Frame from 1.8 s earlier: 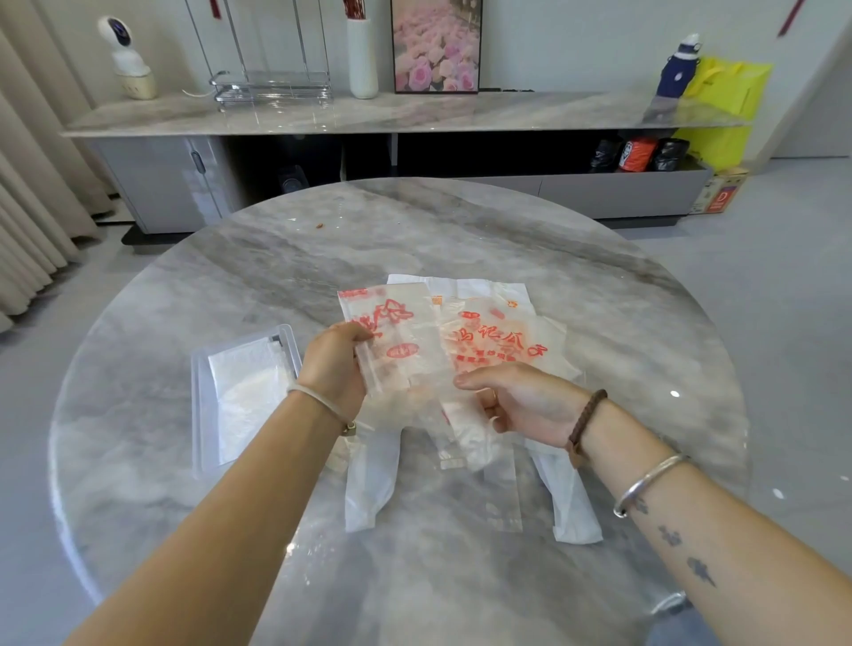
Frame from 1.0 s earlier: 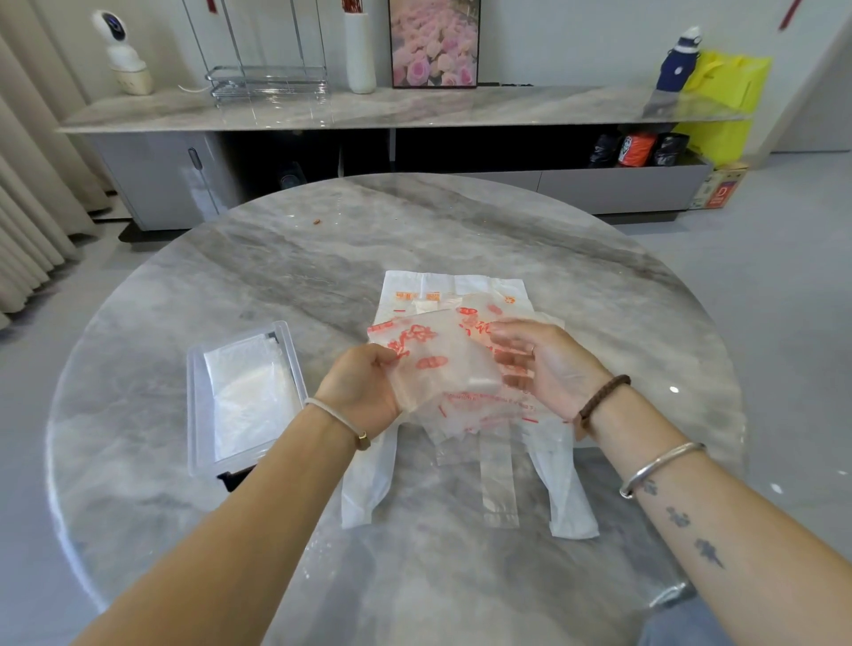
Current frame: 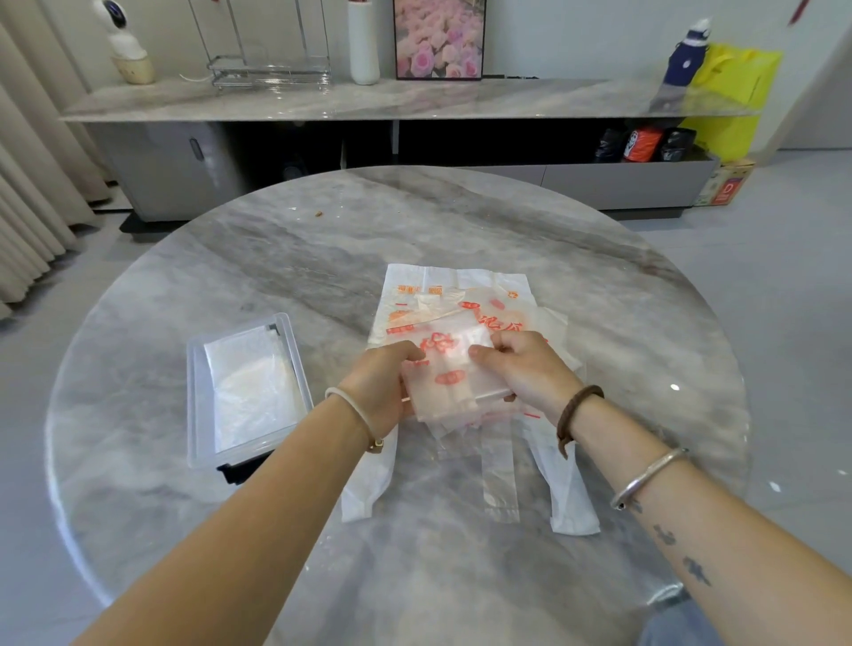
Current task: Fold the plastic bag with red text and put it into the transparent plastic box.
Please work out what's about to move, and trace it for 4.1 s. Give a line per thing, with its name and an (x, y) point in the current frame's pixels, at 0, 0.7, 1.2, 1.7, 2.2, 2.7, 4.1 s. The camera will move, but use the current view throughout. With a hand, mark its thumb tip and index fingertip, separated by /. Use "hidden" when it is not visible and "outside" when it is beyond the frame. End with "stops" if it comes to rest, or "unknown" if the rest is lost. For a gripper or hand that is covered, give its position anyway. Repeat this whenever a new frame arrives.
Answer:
translucent plastic bag with red text: (450, 365) (431, 343) (440, 353) (316, 348) (281, 384) (292, 403) (254, 393)
translucent plastic bag with red text: (506, 325) (506, 325) (506, 325) (506, 325) (506, 325) (506, 325) (490, 397)
left hand: (427, 359)/(437, 347) (454, 344)/(457, 350) (420, 342)/(429, 339) (283, 349)/(291, 332) (233, 381)/(251, 384) (239, 361)/(262, 365) (459, 406)/(466, 378)
right hand: (467, 344)/(486, 365) (424, 348)/(453, 359) (446, 357)/(451, 352) (326, 347)/(328, 347) (302, 346)/(298, 359) (363, 346)/(355, 356) (537, 358)/(529, 350)

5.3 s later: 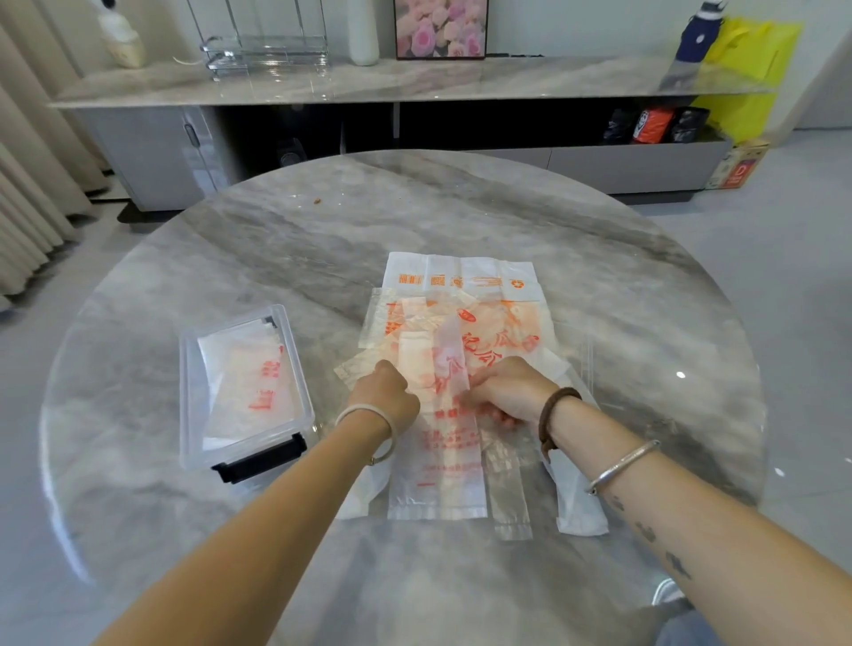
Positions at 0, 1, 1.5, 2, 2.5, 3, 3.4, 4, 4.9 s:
translucent plastic bag with red text: (446, 416) (468, 405) (461, 421) (478, 382) (444, 346) (449, 344) (449, 361) (447, 352) (423, 364)
left hand: (399, 400)/(396, 381) (400, 393)/(450, 376) (419, 390)/(429, 378) (473, 451)/(459, 341) (422, 361)/(442, 341) (419, 360)/(440, 331) (415, 325)/(427, 332) (441, 343)/(433, 329) (432, 354)/(441, 344)
right hand: (461, 403)/(464, 401) (504, 371)/(497, 363) (490, 379)/(489, 356) (512, 368)/(509, 350) (505, 337)/(490, 336) (485, 356)/(471, 333) (483, 352)/(473, 344) (472, 339)/(469, 315) (434, 321)/(446, 335)

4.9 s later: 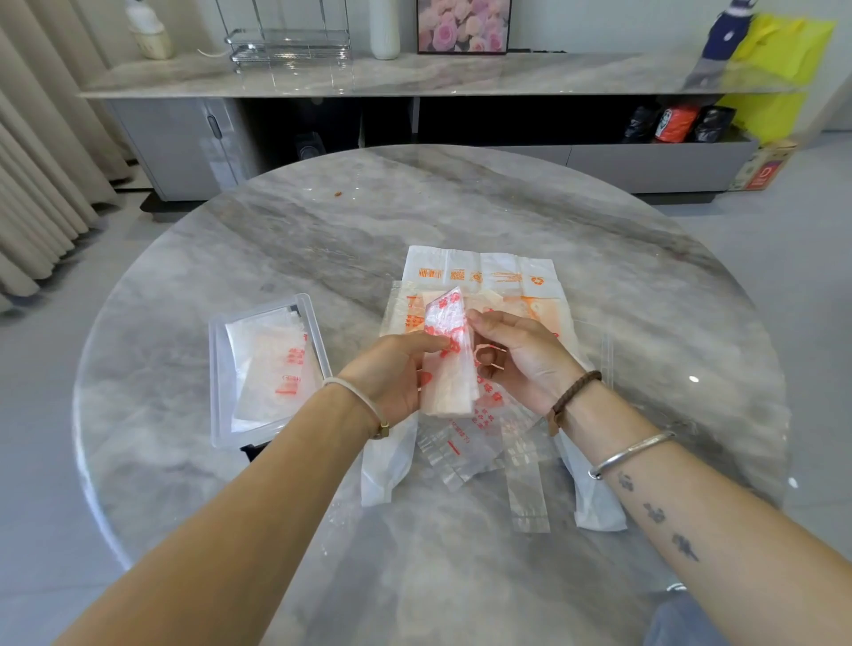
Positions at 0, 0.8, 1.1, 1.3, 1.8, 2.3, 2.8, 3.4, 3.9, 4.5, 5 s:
translucent plastic bag with red text: (449, 354) (286, 359) (269, 361) (264, 367) (269, 375) (232, 373) (232, 373) (249, 380) (294, 387) (297, 372) (289, 371)
left hand: (455, 346)/(465, 336) (261, 311)/(238, 283) (251, 353)/(275, 326) (257, 367)/(282, 338) (260, 388)/(273, 366) (379, 324)/(398, 291) (355, 295)/(369, 267) (205, 324)/(219, 339) (286, 368)/(297, 359) (312, 360)/(304, 302) (290, 310)/(305, 280)
right hand: (458, 313)/(471, 327) (323, 347)/(310, 340) (298, 334)/(298, 333) (288, 347)/(286, 349) (275, 381)/(277, 381) (419, 339)/(419, 347) (421, 354)/(418, 367) (223, 346)/(268, 341) (293, 358)/(298, 359) (313, 331)/(306, 334) (333, 316)/(326, 320)

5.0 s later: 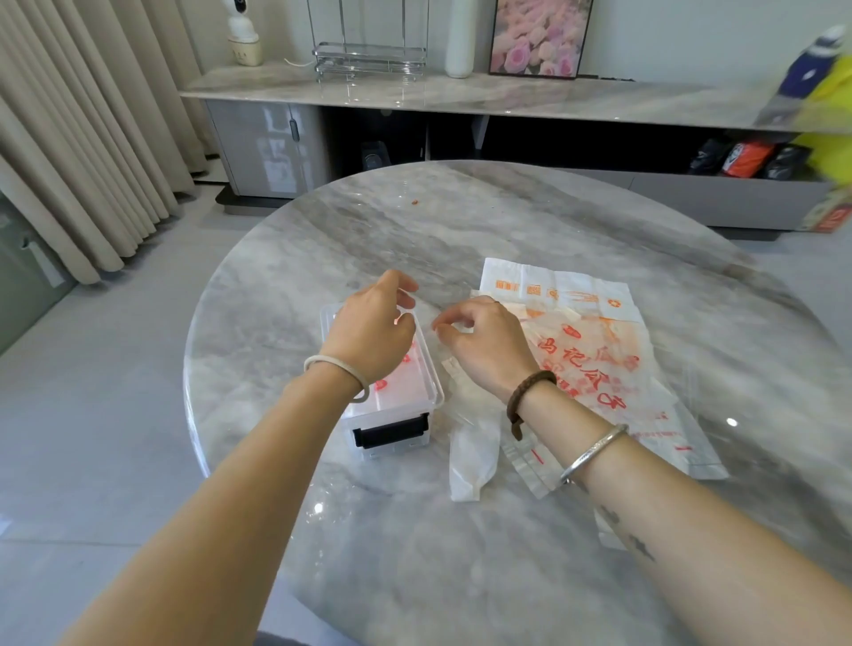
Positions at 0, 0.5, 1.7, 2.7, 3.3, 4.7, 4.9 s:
translucent plastic bag with red text: (575, 373) (576, 384) (607, 406) (593, 392) (597, 419) (613, 402) (616, 359)
left hand: (401, 308)/(413, 282) (559, 400)/(562, 369) (552, 438)/(549, 409) (513, 344)/(502, 320) (562, 453)/(562, 428) (573, 438)/(562, 386) (567, 414)/(555, 353)
right hand: (437, 318)/(427, 321) (560, 396)/(577, 374) (648, 379)/(639, 373) (652, 383)/(650, 387) (620, 390)/(636, 402) (638, 384)/(650, 379) (644, 369)/(649, 362)

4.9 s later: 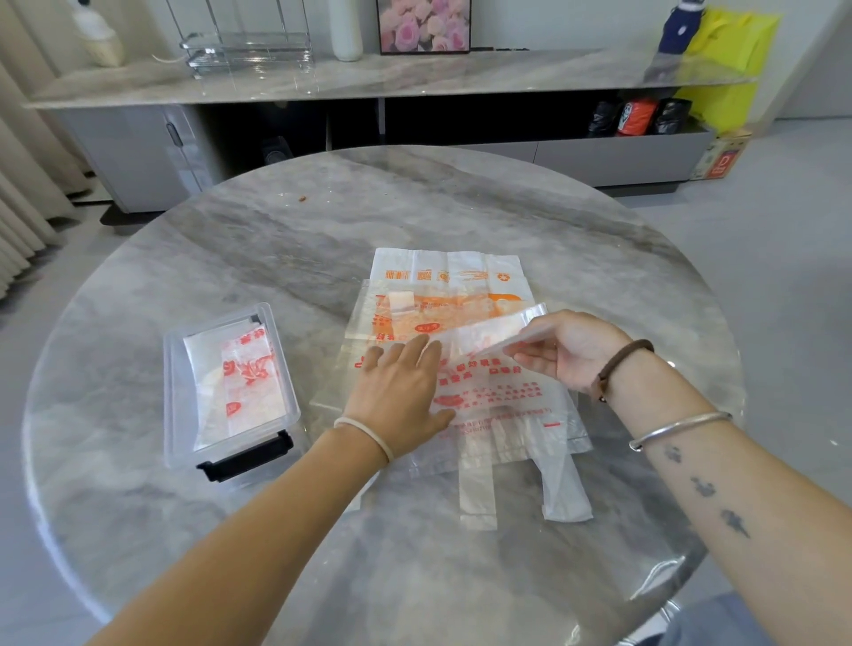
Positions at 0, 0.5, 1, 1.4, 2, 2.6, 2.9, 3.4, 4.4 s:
translucent plastic bag with red text: (473, 340) (488, 356) (466, 356) (446, 362) (444, 361) (424, 358) (424, 356) (260, 349) (292, 388)
left hand: (449, 400)/(435, 340) (418, 322)/(434, 314) (421, 313)/(444, 299) (424, 348)/(434, 324) (429, 349)/(442, 320) (430, 348)/(440, 353) (395, 337)/(411, 328) (207, 322)/(196, 294) (246, 335)/(257, 314)
right hand: (516, 343)/(516, 335) (543, 273)/(516, 323) (478, 318)/(470, 304) (468, 318)/(459, 313) (458, 331)/(461, 326) (407, 355)/(420, 351) (423, 343)/(426, 329) (263, 354)/(260, 330) (290, 345)/(277, 341)

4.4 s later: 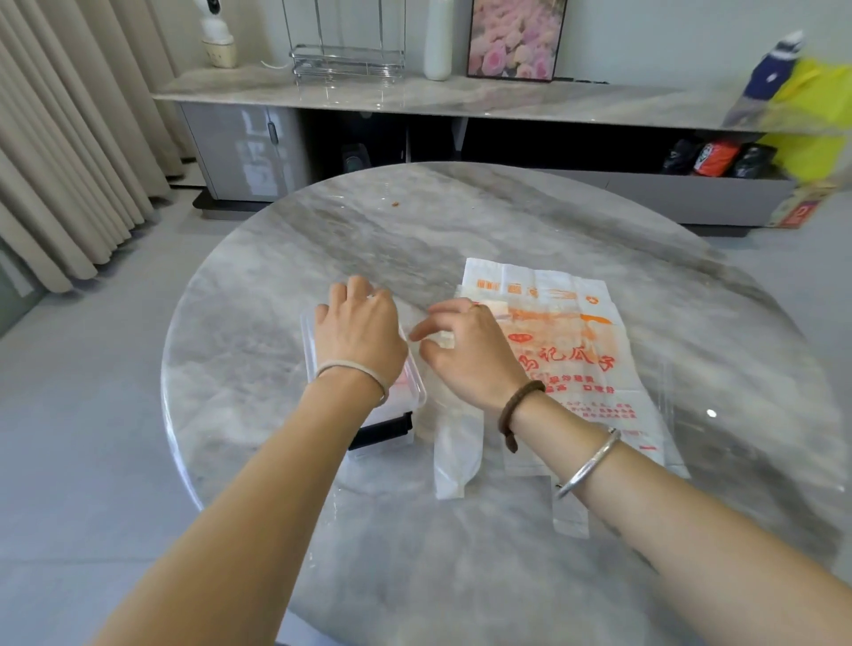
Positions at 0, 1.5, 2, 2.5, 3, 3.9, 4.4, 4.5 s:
translucent plastic bag with red text: (402, 377) (369, 362) stops
translucent plastic bag with red text: (566, 373) (584, 401) (579, 414) (558, 412) (570, 380) (582, 365) (585, 380) (589, 390)
left hand: (380, 322)/(385, 305) (555, 437)/(548, 396) (497, 346)/(486, 349) (493, 387)/(481, 367) (510, 389)/(508, 374) (514, 361)/(526, 346) (507, 361)/(523, 346) (504, 360)/(522, 343)
right hand: (422, 336)/(405, 331) (608, 371)/(598, 368) (561, 360)/(552, 370) (552, 391)/(556, 392) (559, 367)/(569, 358) (571, 377)/(566, 357) (573, 360)/(578, 348) (575, 362)/(581, 354)

